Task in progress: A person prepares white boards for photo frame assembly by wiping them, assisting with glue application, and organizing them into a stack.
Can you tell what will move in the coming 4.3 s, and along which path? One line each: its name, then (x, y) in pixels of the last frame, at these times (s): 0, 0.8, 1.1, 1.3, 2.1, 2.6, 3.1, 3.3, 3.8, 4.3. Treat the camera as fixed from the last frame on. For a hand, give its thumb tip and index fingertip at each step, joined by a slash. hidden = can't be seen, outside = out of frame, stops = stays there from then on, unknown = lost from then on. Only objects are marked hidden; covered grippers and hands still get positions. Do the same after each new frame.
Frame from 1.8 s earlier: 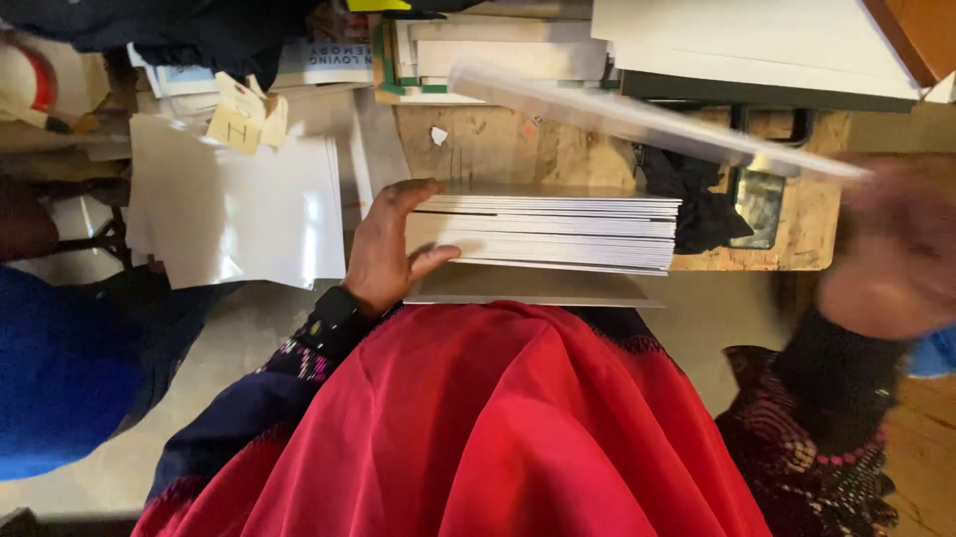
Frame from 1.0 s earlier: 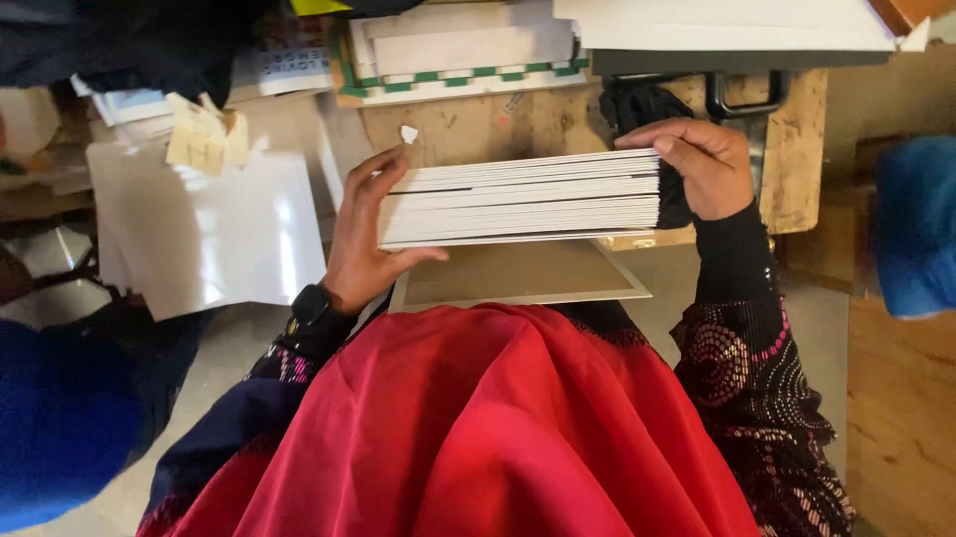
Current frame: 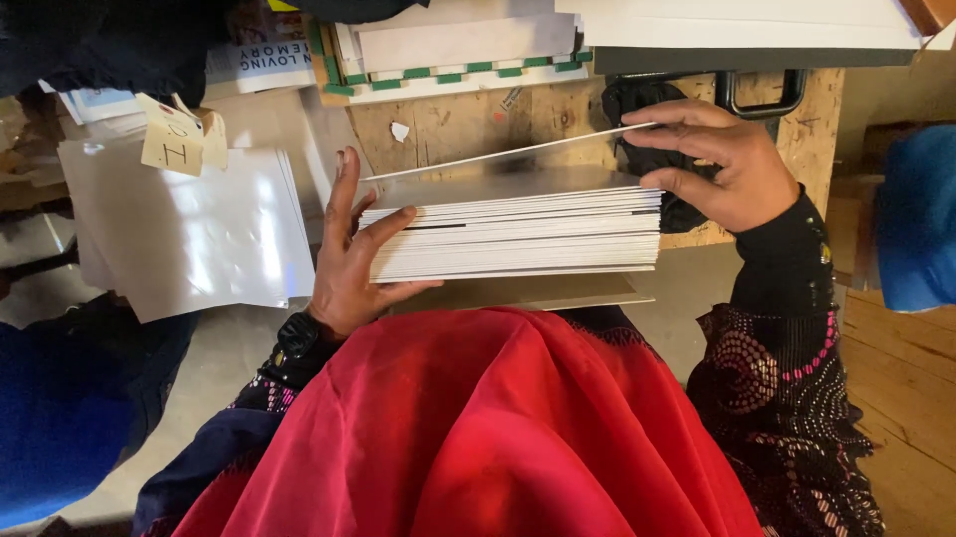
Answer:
stack of white boards: (512, 237) (515, 247) (513, 239) (514, 219) (520, 206) (524, 201) (526, 200) (527, 200) (519, 204) (522, 184)
white board: (508, 152) (495, 128) (509, 161) (517, 177) hidden hidden hidden hidden hidden hidden
white-edged board with brown back: (523, 292) (523, 292) (523, 292) (523, 292) (514, 280) (522, 289) (519, 287) (507, 293) (697, 352) (799, 325)
left hand: (443, 280)/(413, 213) (447, 287)/(415, 223) (445, 285)/(401, 206) (443, 265)/(377, 169) (447, 260)/(392, 170) (449, 257)/(394, 171) (450, 250)/(400, 172) (449, 251)/(401, 175) (443, 253)/(393, 180) (444, 239)/(393, 164)
right hand: (644, 178)/(629, 136) (653, 109)/(636, 104) (648, 144)/(642, 136) (665, 169)/(651, 152) (635, 274)/(636, 284) (638, 304)/(635, 320) (652, 313)/(627, 294) (613, 305)/(601, 270) (822, 403)/(815, 337) (866, 347)/(925, 335)

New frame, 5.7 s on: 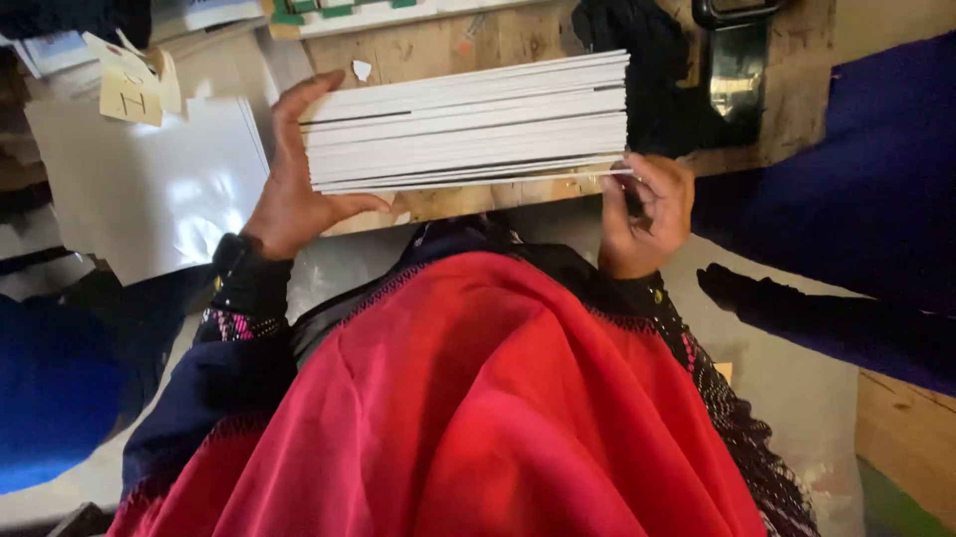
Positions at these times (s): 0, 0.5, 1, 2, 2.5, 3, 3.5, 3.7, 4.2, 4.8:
stack of white boards: (466, 122) (465, 120) (468, 119) (467, 124) (467, 127) (467, 126) (467, 130) (467, 130) (463, 133) (458, 146)
left hand: (393, 209)/(321, 85) (392, 211)/(321, 86) (392, 205)/(322, 86) (391, 208)/(322, 86) (391, 204)/(320, 87) (392, 205)/(322, 89) (393, 206)/(324, 92) (392, 207)/(324, 93) (391, 206)/(324, 99) (396, 206)/(330, 104)
right hand: (607, 172)/(633, 157) (599, 169)/(621, 160) (596, 173)/(611, 161) (591, 180)/(606, 169) (598, 176)/(601, 173) (577, 183)/(599, 154) (571, 189)/(606, 136) (572, 177)/(597, 153) (569, 180)/(596, 148) (534, 189)/(581, 105)

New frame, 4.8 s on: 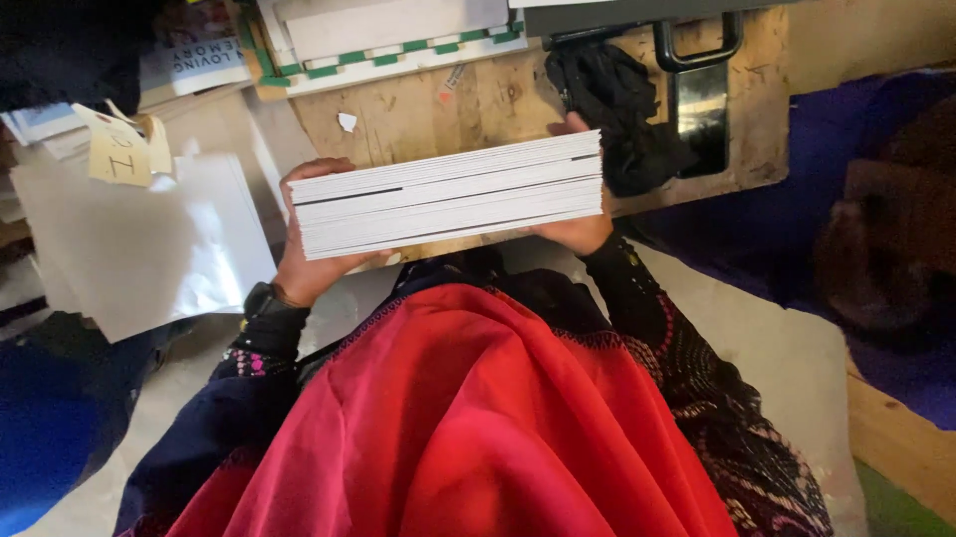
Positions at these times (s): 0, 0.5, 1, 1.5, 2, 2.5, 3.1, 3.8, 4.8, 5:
stack of white boards: (448, 195) (428, 161) (454, 178) (458, 176) (441, 175) stops
black smartphone: (701, 116) (701, 116) (701, 116) (701, 116) (701, 116) (701, 116) (701, 116) (700, 99) (641, 177) (627, 183)
left hand: (391, 255)/(324, 163) (390, 239)/(326, 161) (398, 176)/(363, 165) (386, 193)/(335, 183) (406, 190)/(388, 135) (417, 194)/(394, 135) (469, 187)/(458, 127) stops
right hand: (522, 229)/(561, 150) (516, 212)/(568, 118) (497, 150)/(530, 148) (500, 156)/(550, 155) (404, 197)/(395, 142) (469, 176)/(518, 99) (521, 163)/(530, 114) (669, 123)/(749, 103) (688, 164)/(620, 150) (678, 170)/(595, 160)

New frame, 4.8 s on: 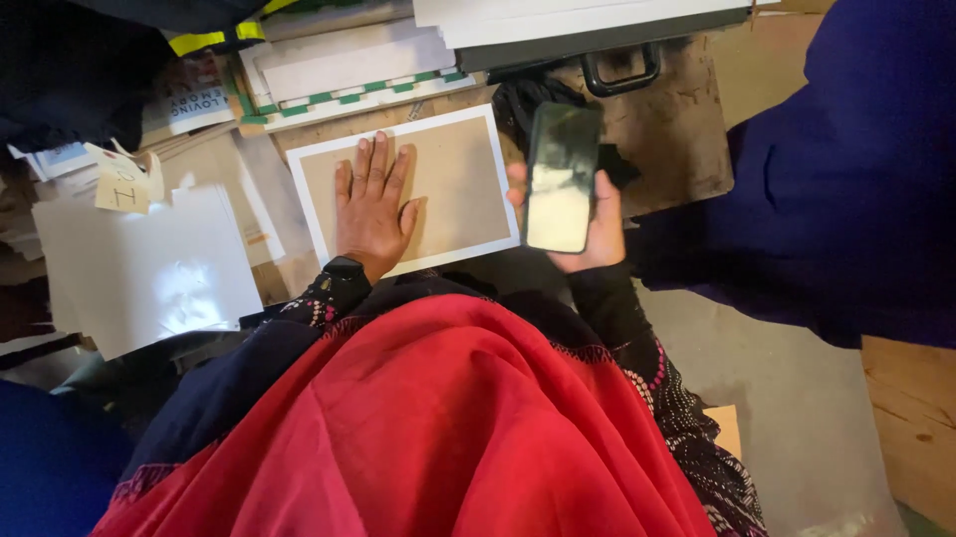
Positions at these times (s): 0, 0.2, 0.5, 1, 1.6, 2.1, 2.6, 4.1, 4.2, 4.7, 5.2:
black smartphone: (562, 178) (547, 182) (562, 193) (603, 214) (643, 205) (615, 158) (618, 146) (611, 121) (608, 116) (618, 141) (610, 123)
left hand: (419, 199)/(407, 148) (418, 199)/(406, 148) (419, 199)/(406, 148) (531, 149)/(540, 119) (606, 139)/(623, 141) (598, 118)/(628, 142) (592, 111)/(630, 137) (590, 88)/(633, 113) (595, 79)/(642, 110) (586, 112)/(622, 123) (595, 89)/(641, 110)
right hand: (602, 164)/(542, 155) (591, 168)/(518, 164) (612, 181)/(534, 176) (649, 204)/(574, 195) (690, 204)/(621, 181) (658, 175)/(649, 161) (623, 171)/(623, 150) (608, 197)/(587, 174) (618, 201)/(595, 177) (616, 175)/(590, 145) (632, 191)/(607, 162)

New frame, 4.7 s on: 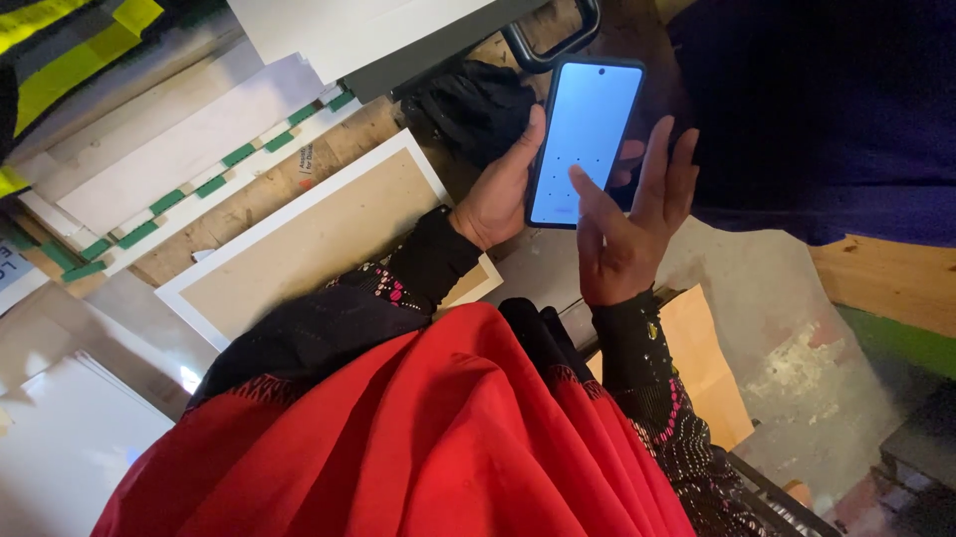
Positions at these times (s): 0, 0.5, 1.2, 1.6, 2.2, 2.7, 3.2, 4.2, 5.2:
black smartphone: (584, 143) (583, 143) (582, 146) (580, 142) (607, 176) (651, 187) (670, 175) (635, 203) (440, 213)
left hand: (531, 115)/(577, 111) (549, 101)/(611, 107) (534, 99)/(612, 114) (539, 99)/(611, 112) (561, 118)/(655, 144) (479, 286)/(490, 233) (465, 340)/(453, 309) (526, 348)/(522, 308) (465, 299)/(399, 233)
right hand: (598, 193)/(559, 171) (618, 202)/(583, 181) (600, 212)/(619, 230) (612, 220)/(613, 201) (610, 251)/(617, 213) (679, 218)/(629, 182) (638, 262)/(644, 188) (677, 225)/(608, 202) (478, 227)/(448, 196)

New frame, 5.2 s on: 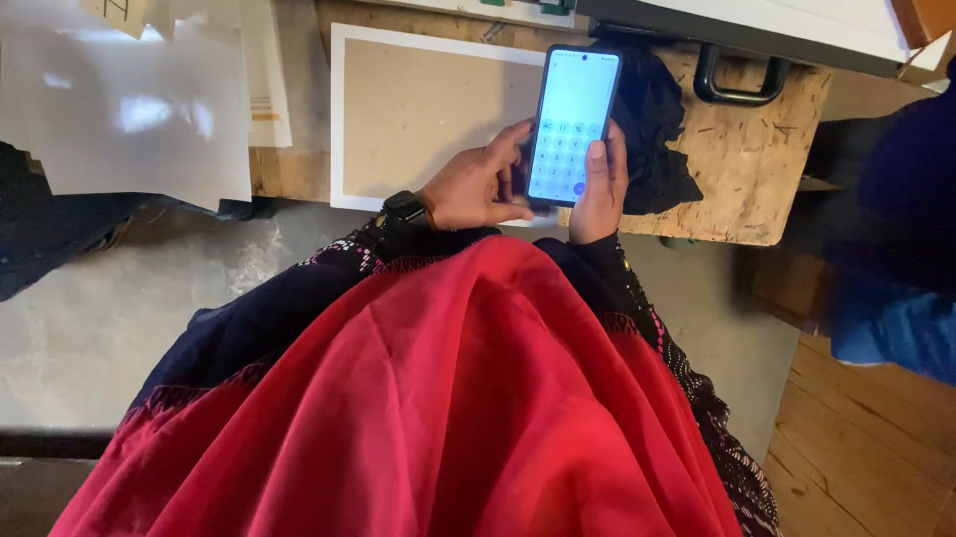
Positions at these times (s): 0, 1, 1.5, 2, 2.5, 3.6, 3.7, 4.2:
right hand: (596, 150)/(591, 117) (556, 172)/(569, 105) (583, 142)/(570, 120) (551, 184)/(569, 114) (533, 187)/(570, 116) (558, 169)/(568, 122) (567, 161)/(570, 123) (585, 144)/(576, 110)

